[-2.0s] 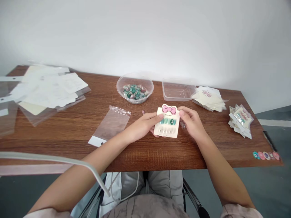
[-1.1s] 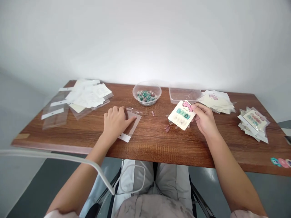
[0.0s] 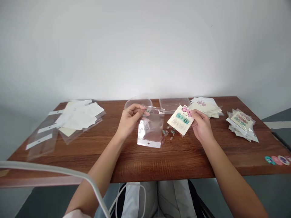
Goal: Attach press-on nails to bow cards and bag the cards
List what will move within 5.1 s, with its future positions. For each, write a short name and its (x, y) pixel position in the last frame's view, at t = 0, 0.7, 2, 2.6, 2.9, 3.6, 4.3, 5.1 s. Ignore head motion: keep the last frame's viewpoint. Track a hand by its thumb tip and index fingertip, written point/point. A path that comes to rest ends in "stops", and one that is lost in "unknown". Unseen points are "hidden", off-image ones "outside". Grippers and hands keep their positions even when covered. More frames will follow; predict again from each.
pink bow card with press-on nails: (181, 120) (175, 107) (172, 113) (166, 116) (167, 116) (166, 117) (175, 112) (180, 110)
clear plastic bag with white header: (151, 127) (159, 134) (157, 132) (154, 133) (150, 132) (149, 136) (152, 132) (145, 139)
left hand: (145, 109)/(144, 110) (157, 125)/(154, 121) (158, 126)/(156, 122) (156, 120)/(153, 120) (153, 119)/(147, 120) (152, 118)/(145, 121) (155, 119)/(153, 121) (152, 120)/(147, 119)
right hand: (190, 111)/(190, 117) (184, 104)/(188, 102) (181, 113)/(183, 108) (175, 119)/(177, 112) (176, 120)/(178, 112) (175, 121)/(178, 113) (184, 116)/(189, 111) (189, 114)/(192, 109)

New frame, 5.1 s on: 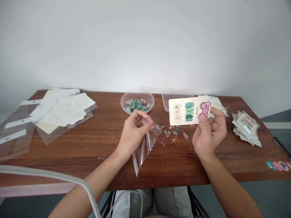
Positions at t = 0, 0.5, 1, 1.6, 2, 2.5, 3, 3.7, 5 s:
pink bow card with press-on nails: (188, 111) (191, 109) (195, 107) (194, 107) (193, 107) (194, 106) (194, 107) (194, 106) (180, 112)
clear plastic bag with white header: (145, 145) (155, 144) (157, 142) (159, 145) (158, 144) (160, 139) (157, 144) (158, 138) (158, 144)
left hand: (154, 121)/(147, 120) (159, 121)/(157, 122) (162, 128)/(159, 122) (164, 131)/(158, 124) (165, 130)/(154, 120) (160, 124)/(152, 112) (158, 122)/(155, 119) (163, 127)/(158, 123) (165, 131)/(160, 123)
right hand: (200, 116)/(204, 111) (202, 115)/(207, 110) (205, 113)/(211, 109) (205, 112)/(209, 108) (203, 112)/(209, 108) (204, 112)/(210, 108) (205, 112)/(210, 108) (205, 111)/(210, 108) (194, 114)/(198, 109)

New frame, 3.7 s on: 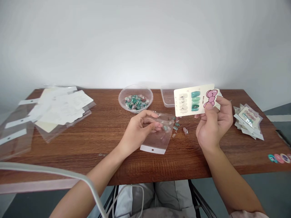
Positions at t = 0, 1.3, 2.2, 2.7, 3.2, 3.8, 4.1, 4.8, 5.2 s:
pink bow card with press-on nails: (195, 100) (180, 107) (171, 112) (172, 112) (173, 111) (171, 114) stops
clear plastic bag with white header: (158, 134) (158, 140) (157, 140) (157, 140) (158, 140) (158, 141) (158, 141) (158, 141) (160, 143)
left hand: (163, 122)/(157, 118) (165, 126)/(160, 118) (166, 127)/(162, 116) (166, 127)/(160, 111) (167, 129)/(161, 112) (167, 127)/(156, 106) (167, 127)/(156, 107) (168, 127)/(157, 106) (165, 126)/(157, 107)
right hand: (206, 105)/(211, 101) (195, 108)/(199, 102) (183, 111)/(183, 107) (183, 111)/(184, 107) (185, 110)/(185, 105) (183, 112)/(183, 108) stops

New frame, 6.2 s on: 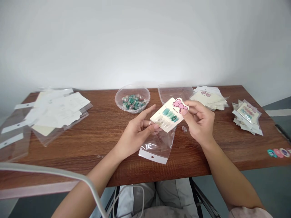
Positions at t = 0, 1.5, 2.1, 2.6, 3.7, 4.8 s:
pink bow card with press-on nails: (168, 114) (171, 118) (166, 123) (163, 126) (168, 114) (171, 111)
clear plastic bag with white header: (158, 142) (159, 140) (158, 139) (156, 139) (155, 130) (155, 131)
left hand: (161, 125)/(154, 106) (162, 128)/(155, 106) (162, 128)/(156, 106) (162, 126)/(156, 107) (154, 115)/(157, 122) (152, 116)/(154, 122)
right hand: (181, 111)/(179, 107) (181, 112)/(178, 108) (174, 116)/(173, 117) (169, 120)/(169, 124) (178, 109)/(176, 114) (181, 108)/(179, 108)

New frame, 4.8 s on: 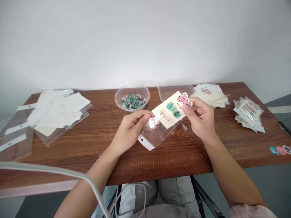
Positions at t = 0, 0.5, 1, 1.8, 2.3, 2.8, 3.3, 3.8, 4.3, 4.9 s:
pink bow card with press-on nails: (171, 110) (165, 115) (163, 118) (160, 122) (157, 123) (156, 122) (155, 116) (154, 118) (157, 122) (162, 110)
clear plastic bag with white header: (155, 130) (158, 137) (158, 137) (155, 136) (154, 136) (155, 130) (153, 118) (153, 120) (156, 124) (155, 111)
left hand: (152, 114)/(154, 121) (155, 127)/(158, 116) (156, 126)/(158, 126) (155, 126)/(157, 126) (157, 127)/(158, 127) (157, 126)/(159, 125) (158, 123)/(148, 104) (154, 123)/(150, 105) (160, 126)/(154, 106) (145, 108)/(149, 113)
right hand: (181, 107)/(180, 106) (173, 113)/(171, 113) (169, 116)/(167, 115) (170, 117)/(168, 124) (165, 121)/(164, 128) (163, 122)/(163, 130) (168, 114)/(166, 120) (167, 116)/(164, 119) (162, 122)/(164, 126) (172, 110)/(171, 114)

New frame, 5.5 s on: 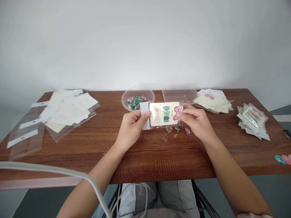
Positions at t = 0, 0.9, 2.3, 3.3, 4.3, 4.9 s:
pink bow card with press-on nails: (165, 114) (164, 115) (159, 122) (163, 126) (164, 130) (166, 134)
clear plastic bag with white header: (160, 115) (160, 116) (158, 126) (163, 129) (164, 133) (166, 139)
left hand: (152, 112)/(152, 121) (154, 113)/(154, 117) (157, 115)/(158, 122) (159, 117)/(158, 120) (160, 117)/(160, 119) (158, 119)/(162, 115)
right hand: (175, 114)/(173, 118) (173, 118)/(172, 121) (170, 119)/(167, 120) (170, 119)/(168, 119) (170, 120)/(168, 116) (173, 120)/(169, 116)

